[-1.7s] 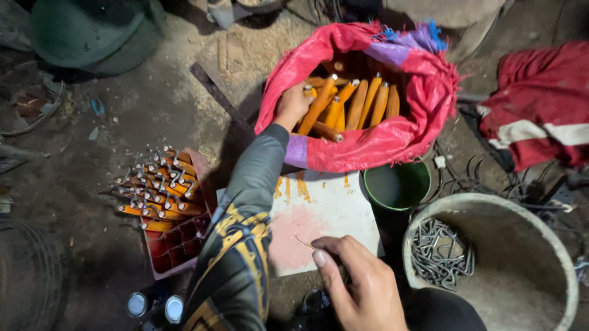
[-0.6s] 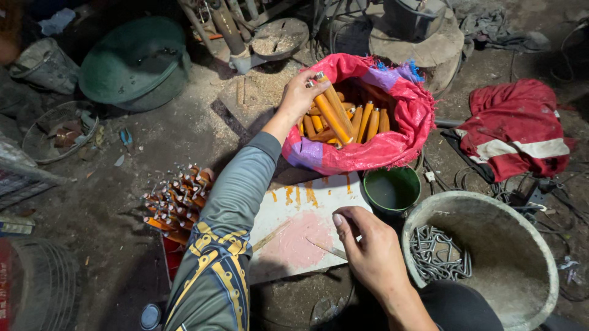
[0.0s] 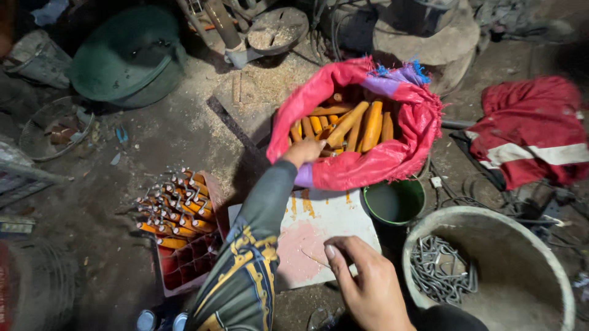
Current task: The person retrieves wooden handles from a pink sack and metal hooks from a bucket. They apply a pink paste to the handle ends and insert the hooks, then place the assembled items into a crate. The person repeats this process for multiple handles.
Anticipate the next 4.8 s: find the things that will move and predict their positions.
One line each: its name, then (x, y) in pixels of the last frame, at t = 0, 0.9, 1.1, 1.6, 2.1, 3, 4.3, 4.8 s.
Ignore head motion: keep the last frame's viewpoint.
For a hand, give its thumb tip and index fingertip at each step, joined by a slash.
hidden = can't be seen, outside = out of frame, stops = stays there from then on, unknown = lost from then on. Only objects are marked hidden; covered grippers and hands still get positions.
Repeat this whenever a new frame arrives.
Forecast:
orange wooden handle with metal ferrule: hidden (322, 109) (305, 109) (235, 264) (247, 301) (238, 274) stops
long tan wooden handle: (346, 126) (339, 113) stops
thin pointed applicator stick: (332, 279) (327, 263) (335, 263) (344, 253) stops
left hand: (328, 142)/(320, 144) (325, 102)/(317, 87) (295, 91)/(307, 83) (236, 229)/(255, 239) (267, 293)/(257, 274) (256, 271)/(242, 262) (253, 276)/(243, 267) (251, 278)/(242, 267)
right hand: (331, 253)/(330, 244) (319, 257)/(319, 251) (325, 253)/(325, 243) (399, 202)/(408, 201) (445, 243)/(450, 241) (463, 227)/(469, 224) (311, 240)/(310, 239) (310, 259)/(316, 258)

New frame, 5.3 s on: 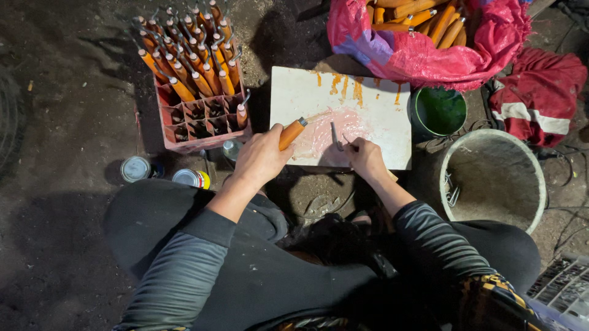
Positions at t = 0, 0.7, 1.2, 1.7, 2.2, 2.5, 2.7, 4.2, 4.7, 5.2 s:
orange wooden handle with metal ferrule: (279, 144) (281, 143) (278, 147) (281, 148) (288, 136) stops
bent metal hook: (339, 145) (338, 142) (339, 150) (327, 151) (319, 154) (332, 154) (334, 150) (333, 148) (337, 139) (336, 149)
left hand: (292, 148)/(280, 134) (293, 146)/(282, 132) (293, 153)/(287, 131) (295, 157)/(289, 132) (303, 140)/(296, 118) (305, 137)/(292, 121) (305, 137)/(293, 118) (300, 142)/(290, 120) (301, 141)/(287, 124) (299, 141)/(285, 124)
right hand: (346, 146)/(351, 147) (345, 156)/(345, 150) (344, 162)/(345, 161) (329, 165)/(329, 169) (337, 155)/(332, 164) (339, 161)/(324, 169) (338, 156)/(337, 167) (344, 144)/(349, 142) (339, 155)/(343, 152) (345, 148)/(348, 145)

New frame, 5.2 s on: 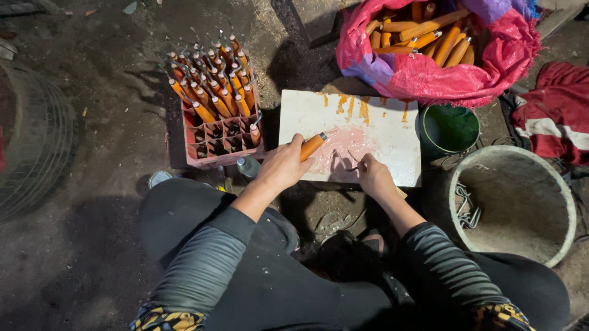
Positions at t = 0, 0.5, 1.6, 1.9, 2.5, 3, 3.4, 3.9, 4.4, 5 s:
orange wooden handle with metal ferrule: (299, 154) (300, 148) (307, 140) (305, 142) (308, 141) (313, 143) (309, 148) (315, 166) (307, 172) (302, 160)
bent metal hook: (351, 167) (364, 147) (355, 164) (354, 165) (373, 135) (374, 141) (379, 147) (354, 172) (349, 174) (367, 155)
left hand: (312, 161)/(298, 145) (312, 154)/(306, 137) (321, 144)/(310, 130) (318, 146)/(311, 129) (319, 146)/(314, 126) (328, 150)/(321, 126) (321, 160)/(325, 137) (331, 176)/(336, 164) (319, 172)/(324, 175) (314, 165)/(319, 155)
right hand: (359, 166)/(362, 163) (366, 156)/(364, 169) (361, 161)/(368, 171) (367, 164)/(371, 169) (375, 149)/(372, 163) (379, 154)/(378, 172) (382, 164)/(391, 171) (353, 180)/(364, 179) (352, 186)/(361, 183) (381, 169)/(392, 172)

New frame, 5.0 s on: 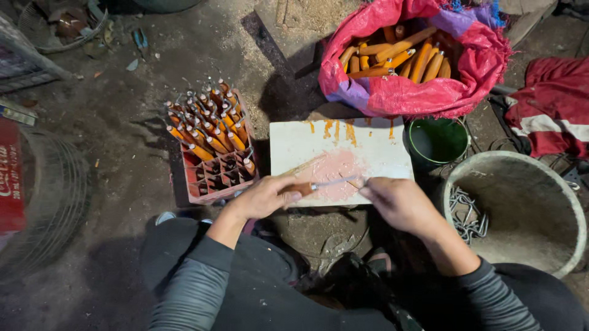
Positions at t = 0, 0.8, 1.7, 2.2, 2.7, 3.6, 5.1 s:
orange wooden handle with metal ferrule: (289, 191) (302, 177) (307, 174) (309, 185) (304, 173) (307, 204) (283, 185)
bent metal hook: (350, 180) (348, 174) (353, 172) (350, 175) (356, 175) (343, 200) (348, 197)
left hand: (300, 196)/(306, 185) (313, 186)/(313, 166) (317, 181)/(314, 163) (320, 183)/(317, 167) (316, 178)/(314, 158) (321, 205)/(324, 197) (294, 190)/(285, 180)
right hand: (364, 193)/(376, 195) (354, 187)/(358, 204) (356, 185)/(355, 203) (344, 188)/(341, 201) (353, 191)/(355, 208) (344, 214)/(353, 209) (353, 204)/(350, 214)

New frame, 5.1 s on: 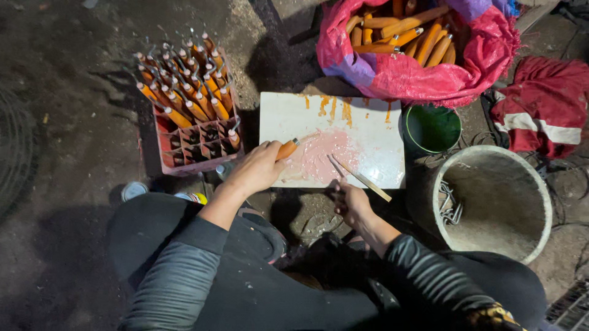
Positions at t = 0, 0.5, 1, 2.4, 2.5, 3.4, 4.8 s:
orange wooden handle with metal ferrule: (276, 156) (272, 153) (289, 144) (300, 178) (302, 180) (299, 193) (300, 159)
bent metal hook: (340, 174) (321, 184) (341, 155) (347, 180) (340, 182) (355, 185) (364, 152)
left hand: (289, 162)/(279, 151) (285, 156)/(274, 141) (306, 152)/(301, 133) (314, 181)/(321, 174) (316, 183)/(324, 176) (314, 185)/(322, 191) (311, 168)/(318, 153)
right hand: (344, 181)/(340, 191) (326, 187)/(326, 199) (350, 161)/(349, 185) (349, 191)/(359, 190) (340, 196)/(353, 194) (368, 195)/(371, 190) (373, 166)/(367, 186)

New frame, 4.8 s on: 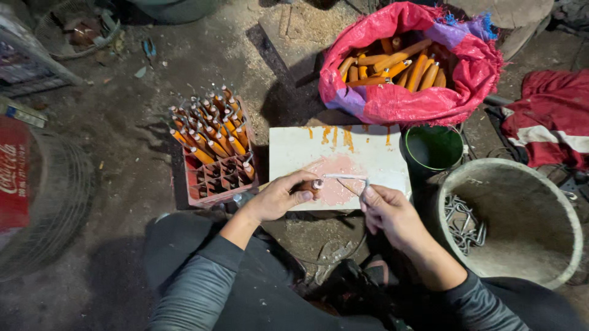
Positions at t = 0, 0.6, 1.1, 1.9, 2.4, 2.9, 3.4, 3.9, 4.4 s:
orange wooden handle with metal ferrule: (302, 188) (301, 185) (303, 184) (276, 184) (273, 190) (275, 190) (280, 171) (295, 170) (306, 175)
bent metal hook: (358, 178) (358, 180) (357, 177) (345, 198) (344, 196) (338, 198) (326, 207) (344, 177) (349, 178)
left hand: (312, 196)/(318, 182) (311, 193)/(315, 176) (315, 194)/(319, 178) (279, 154)/(285, 155) (280, 161)/(282, 163) (287, 164)/(286, 164) (295, 170)/(286, 160) (311, 175)/(305, 160) (322, 182)/(316, 167)
right hand: (367, 190)/(365, 209) (363, 193)/(365, 212) (366, 189)/(366, 208) (353, 202)/(352, 212) (349, 200)/(348, 210) (344, 203)/(341, 213) (333, 207)/(336, 216) (353, 182)/(356, 205) (354, 184)/(353, 205)

